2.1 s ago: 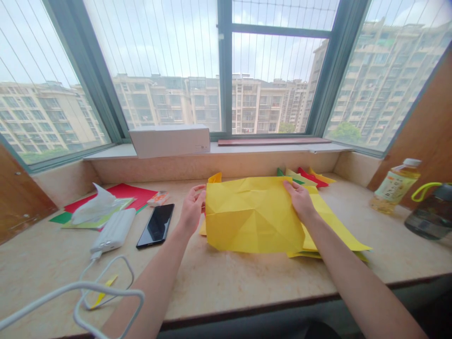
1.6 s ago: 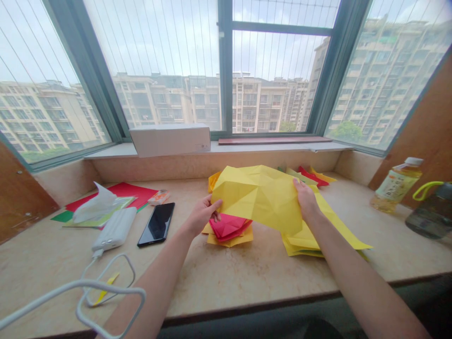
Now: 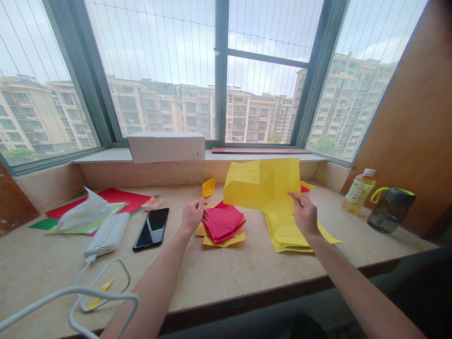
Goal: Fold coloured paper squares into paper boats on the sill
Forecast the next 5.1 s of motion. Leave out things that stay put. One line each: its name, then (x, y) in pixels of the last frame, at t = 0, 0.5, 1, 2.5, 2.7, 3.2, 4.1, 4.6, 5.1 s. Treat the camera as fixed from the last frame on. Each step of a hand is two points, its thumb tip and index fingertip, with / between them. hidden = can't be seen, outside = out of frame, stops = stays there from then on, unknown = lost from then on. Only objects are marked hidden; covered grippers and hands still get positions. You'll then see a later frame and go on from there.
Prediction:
bright yellow creased paper sheet: (264, 185) (291, 225) (273, 229) (277, 221) (275, 219) (283, 210) stops
green origami paper: (274, 185) (274, 185) (274, 185) (274, 185) (274, 185) (274, 185) (251, 178) (220, 201) (225, 201)
left hand: (206, 199)/(209, 207) (210, 206)/(209, 216) (210, 206)/(210, 216) (215, 207)/(213, 217) (215, 207)/(213, 217) (218, 208)/(216, 219) (219, 207)/(220, 205) (225, 208)/(217, 199) (222, 209)/(220, 199)
right hand: (294, 197)/(289, 193) (307, 243)/(307, 230) (303, 246)/(302, 233) (273, 209)/(274, 206) (272, 203)/(274, 202) (269, 207)/(270, 200) (261, 188)/(259, 189) (230, 226)/(225, 226) (236, 219)/(230, 214)

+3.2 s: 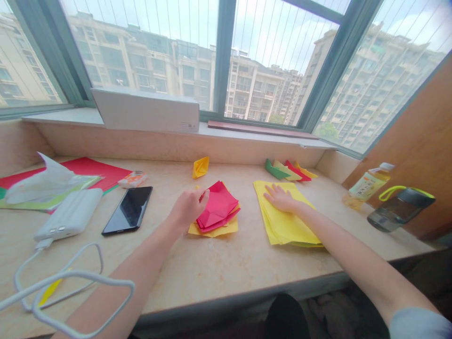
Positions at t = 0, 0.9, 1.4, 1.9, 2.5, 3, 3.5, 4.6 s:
green origami paper: (275, 170) (250, 162) (210, 188) (216, 188) (219, 194) (229, 194) (243, 205) (238, 188)
left hand: (208, 193)/(205, 205) (209, 193)/(210, 190) (216, 194)/(207, 183) (212, 196)/(210, 183) (215, 190)/(217, 188) (216, 193)/(221, 187) (224, 205)/(230, 199) (202, 183)/(205, 174)
right hand: (265, 194)/(266, 187) (259, 174)/(257, 175) (220, 217)/(214, 216) (228, 209)/(221, 203) (235, 200)/(239, 192) (240, 213)/(230, 194) unknown

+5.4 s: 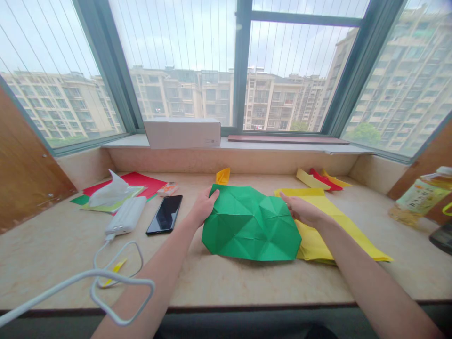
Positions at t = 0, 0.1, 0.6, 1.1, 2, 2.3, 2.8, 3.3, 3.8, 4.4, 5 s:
green origami paper: (251, 223) (252, 223) (260, 215) (259, 195) (249, 179) (256, 174) (259, 177) (326, 218) (323, 226) (315, 222) (315, 222)
left hand: (223, 190)/(225, 189) (224, 190)/(226, 189) (223, 188)/(225, 188) (229, 194)/(229, 198) (220, 188)/(221, 193) (229, 197)/(228, 201) (222, 187)/(223, 196) (221, 189)/(225, 195) (224, 191)/(226, 198) (227, 192)/(229, 198) (230, 199)/(227, 210)
right hand: (278, 196)/(276, 207) (275, 197)/(273, 209) (285, 185)/(281, 184) (296, 179)/(287, 184) (284, 190)/(283, 198) (291, 184)/(291, 192) (296, 183)/(296, 178) (344, 243)/(344, 229) (302, 210)/(301, 196) (287, 199)/(291, 193) (311, 179)/(311, 175)

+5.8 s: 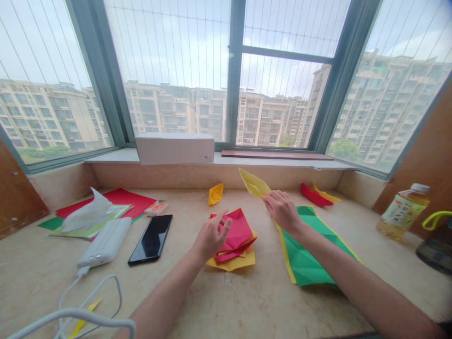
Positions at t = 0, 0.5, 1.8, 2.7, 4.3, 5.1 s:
pale yellow origami paper: (254, 184) (230, 210) (245, 223) (238, 223) (238, 220) (238, 216)
right hand: (265, 201)/(261, 200) (243, 232)/(235, 226) (245, 238)/(237, 227) (248, 230)/(240, 218) (250, 224)/(245, 217) (250, 234)/(247, 233)

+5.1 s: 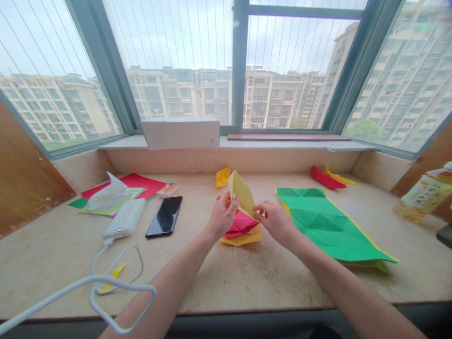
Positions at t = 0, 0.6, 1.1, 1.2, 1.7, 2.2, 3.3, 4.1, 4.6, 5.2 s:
pale yellow origami paper: (242, 193) (236, 194) (233, 199) (232, 199) (236, 199) (243, 205) (244, 203) (244, 185) (245, 183) (247, 198)
left hand: (241, 196)/(242, 195) (238, 193)/(236, 190) (229, 189)/(235, 191) (228, 188)/(235, 191) (237, 195)/(238, 194) (247, 213)/(244, 192) unknown
right hand: (255, 214)/(252, 213) (260, 209)/(257, 211) (260, 212)/(255, 215) (259, 216)/(253, 220) (248, 231)/(234, 234) (255, 217)/(246, 212) (247, 224)/(248, 224) (279, 187)/(278, 187) (274, 190)/(273, 188) (272, 202)/(263, 193)

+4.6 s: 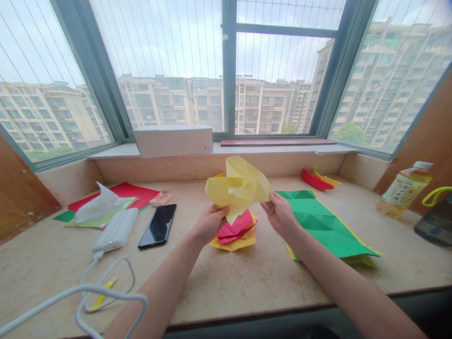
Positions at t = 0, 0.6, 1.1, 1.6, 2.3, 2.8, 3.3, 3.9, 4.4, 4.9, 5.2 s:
pale yellow origami paper: (238, 188) (240, 203) (246, 212) (246, 214) (251, 219) (243, 227) (240, 227) (236, 218) (238, 222) (253, 196) (244, 191)
left hand: (235, 207)/(236, 200) (229, 213)/(234, 207) (236, 212)/(238, 210) (228, 202)/(230, 203) (227, 203)/(230, 205) (223, 198)/(223, 199) (214, 194)/(214, 195) (197, 191)/(197, 194) (200, 192)/(199, 196) (212, 196)/(211, 205) (203, 191)/(203, 198)
right hand: (266, 193)/(265, 192) (265, 206)/(255, 197) (258, 201)/(250, 203) (260, 200)/(253, 200) (264, 204)/(257, 205) (254, 212)/(249, 207) (255, 210)/(247, 207) (266, 198)/(257, 200) (270, 192)/(263, 192) (291, 181)/(286, 178) (274, 192)/(270, 189)

